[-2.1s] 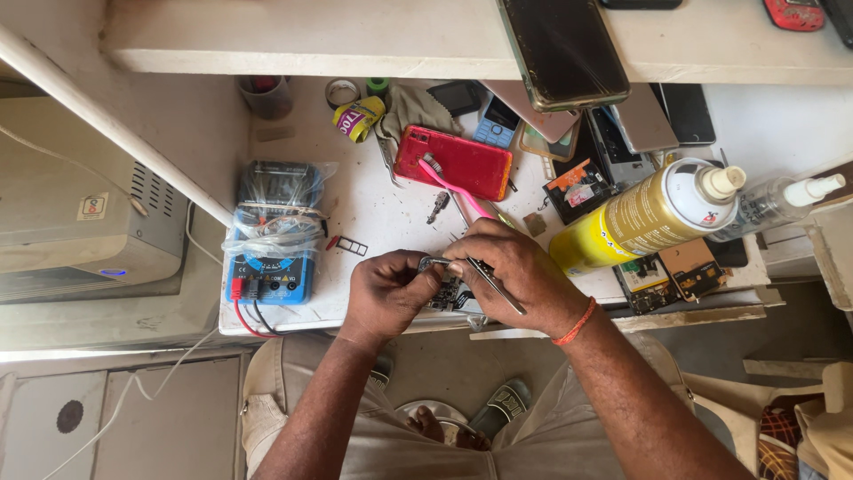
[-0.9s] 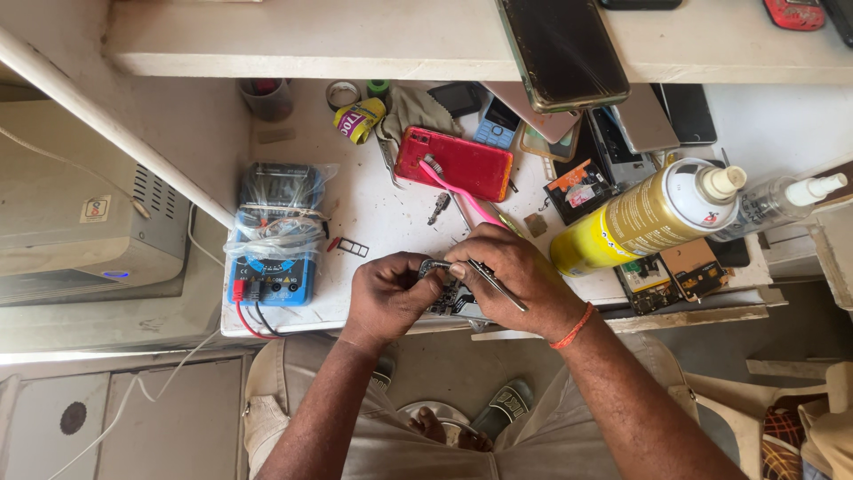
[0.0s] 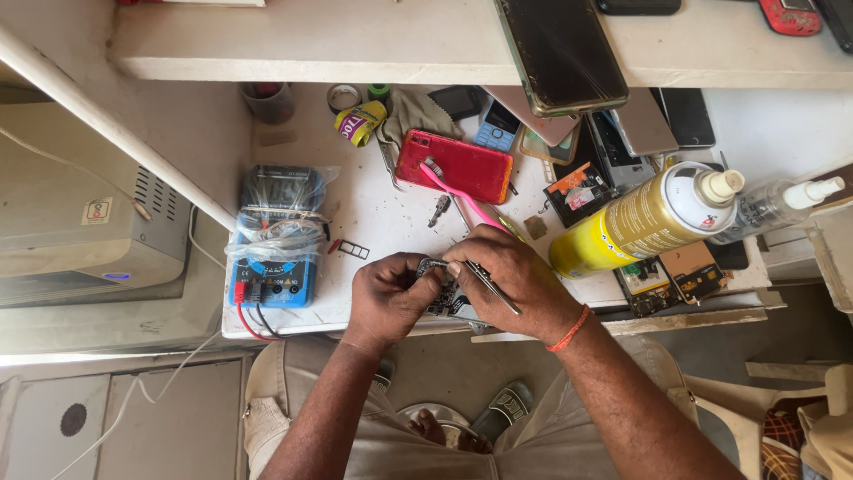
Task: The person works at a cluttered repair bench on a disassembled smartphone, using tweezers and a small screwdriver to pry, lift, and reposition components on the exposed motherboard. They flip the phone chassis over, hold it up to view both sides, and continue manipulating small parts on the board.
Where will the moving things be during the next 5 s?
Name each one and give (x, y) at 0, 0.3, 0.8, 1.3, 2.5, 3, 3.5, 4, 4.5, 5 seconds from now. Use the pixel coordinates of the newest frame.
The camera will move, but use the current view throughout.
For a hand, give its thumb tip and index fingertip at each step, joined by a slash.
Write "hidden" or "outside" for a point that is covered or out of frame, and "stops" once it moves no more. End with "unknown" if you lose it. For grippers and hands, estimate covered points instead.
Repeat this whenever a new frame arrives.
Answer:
disassembled smartphone chassis: (460, 292) (460, 291) (458, 292) (452, 291) (450, 290) (448, 291) (456, 284) (442, 284) stops
metal tweezers: (489, 285) (489, 286) (486, 291) (476, 289) (479, 277) (468, 273) (510, 277) (502, 287) stops
left hand: (436, 276)/(435, 276) (437, 275)/(435, 275) (435, 276)/(435, 273) (433, 273)/(432, 276) (430, 269)/(432, 268) (428, 269)/(429, 264) (421, 255)/(427, 258) (416, 257)/(414, 252) stops
right hand: (455, 267)/(450, 263) (458, 266)/(451, 261) (454, 268)/(449, 259) (449, 276)/(448, 261) (447, 267)/(447, 259) (433, 266)/(446, 260) (474, 266)/(470, 254) (463, 271)/(460, 259) (461, 271)/(456, 258) (466, 276)/(456, 259)

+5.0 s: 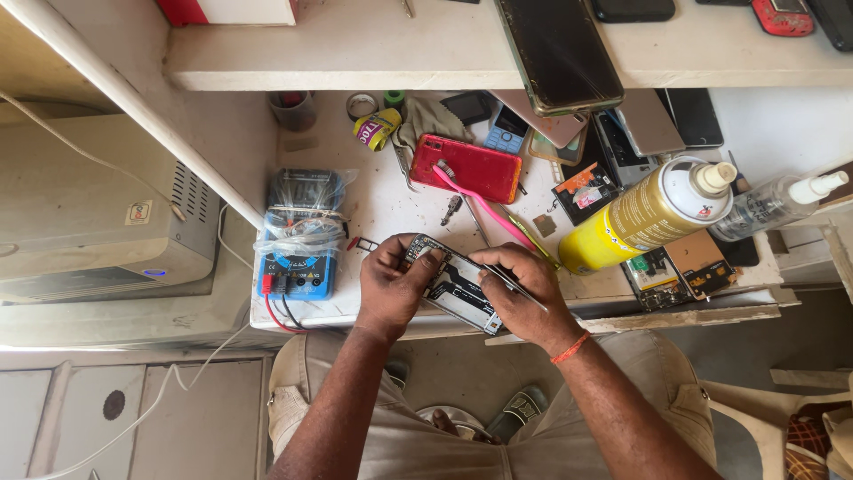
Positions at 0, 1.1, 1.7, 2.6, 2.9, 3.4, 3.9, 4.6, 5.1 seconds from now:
disassembled smartphone chassis: (457, 284) (451, 256) (446, 249) (442, 256) stops
metal tweezers: (514, 285) (536, 267) (525, 267) (512, 277) stops
left hand: (436, 254)/(433, 246) (419, 250)/(404, 210) (425, 255)/(414, 212) (424, 258)/(419, 219) (417, 252)/(413, 217) (417, 252)/(413, 217) (412, 249)/(409, 220) (415, 249)/(414, 220) (410, 251)/(415, 228)
right hand: (484, 275)/(475, 258) (497, 256)/(493, 236) (487, 261)/(484, 241) (472, 272)/(471, 256) stops

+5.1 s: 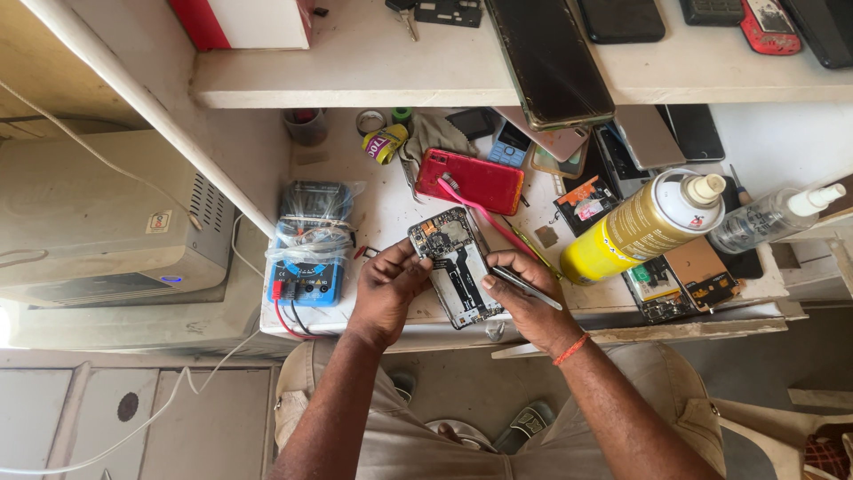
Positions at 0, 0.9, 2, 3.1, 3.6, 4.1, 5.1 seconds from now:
left hand: (428, 263)/(433, 240) (431, 255)/(436, 239) (427, 267)/(436, 247) (423, 260)/(434, 240) (425, 263)/(419, 231) (426, 264)/(413, 228) (424, 262)/(422, 227)

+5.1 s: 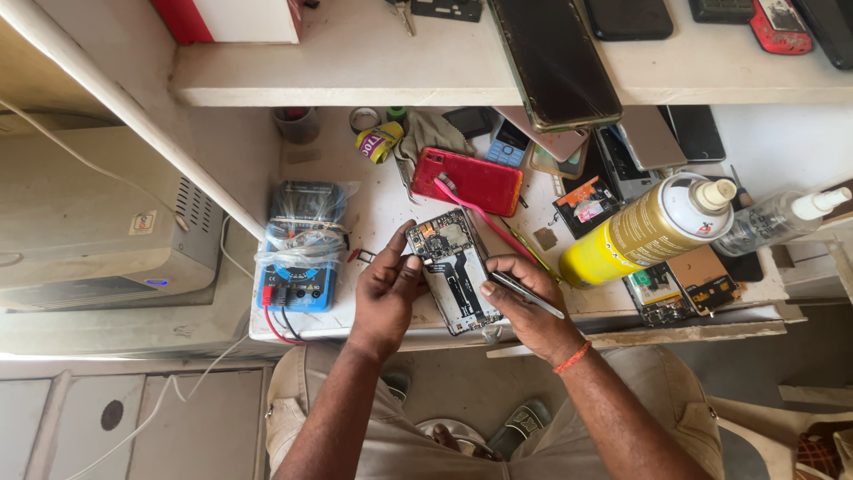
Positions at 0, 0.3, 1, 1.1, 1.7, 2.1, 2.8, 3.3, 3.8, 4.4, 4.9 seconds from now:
left hand: (417, 259)/(415, 223) (417, 259)/(414, 223) (415, 263)/(411, 224) (422, 265)/(411, 222) (428, 265)/(411, 225) (427, 264)/(410, 225) (426, 264)/(415, 225) (427, 263)/(422, 230) (433, 278)/(418, 224) (423, 266)/(427, 244) (426, 270)/(427, 238)

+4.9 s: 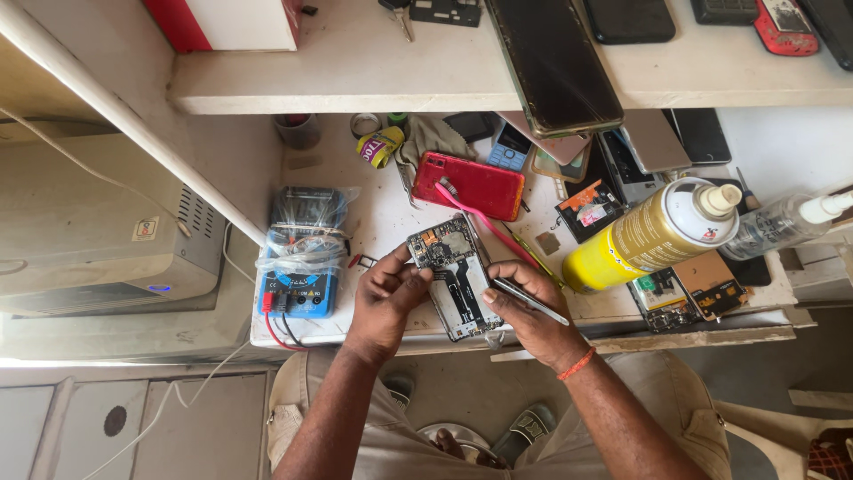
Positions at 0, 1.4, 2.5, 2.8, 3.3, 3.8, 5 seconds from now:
disassembled smartphone chassis: (454, 276) (452, 275) (454, 275) (435, 269) (380, 275) (401, 256) (436, 269)
metal tweezers: (530, 300) (527, 299) (529, 298) (535, 294) (466, 265) hidden hidden
left hand: (429, 274)/(430, 242) (429, 273)/(430, 239) (442, 285)/(432, 238) (415, 270)/(408, 244) (359, 272)/(375, 244) (376, 265)/(394, 238) (426, 274)/(439, 267)
right hand: (487, 295)/(485, 279) (484, 293)/(482, 277) (486, 293)/(483, 277) (499, 290)/(490, 263) (463, 288)/(477, 301) (465, 276)/(465, 270) (436, 261)/(428, 244)

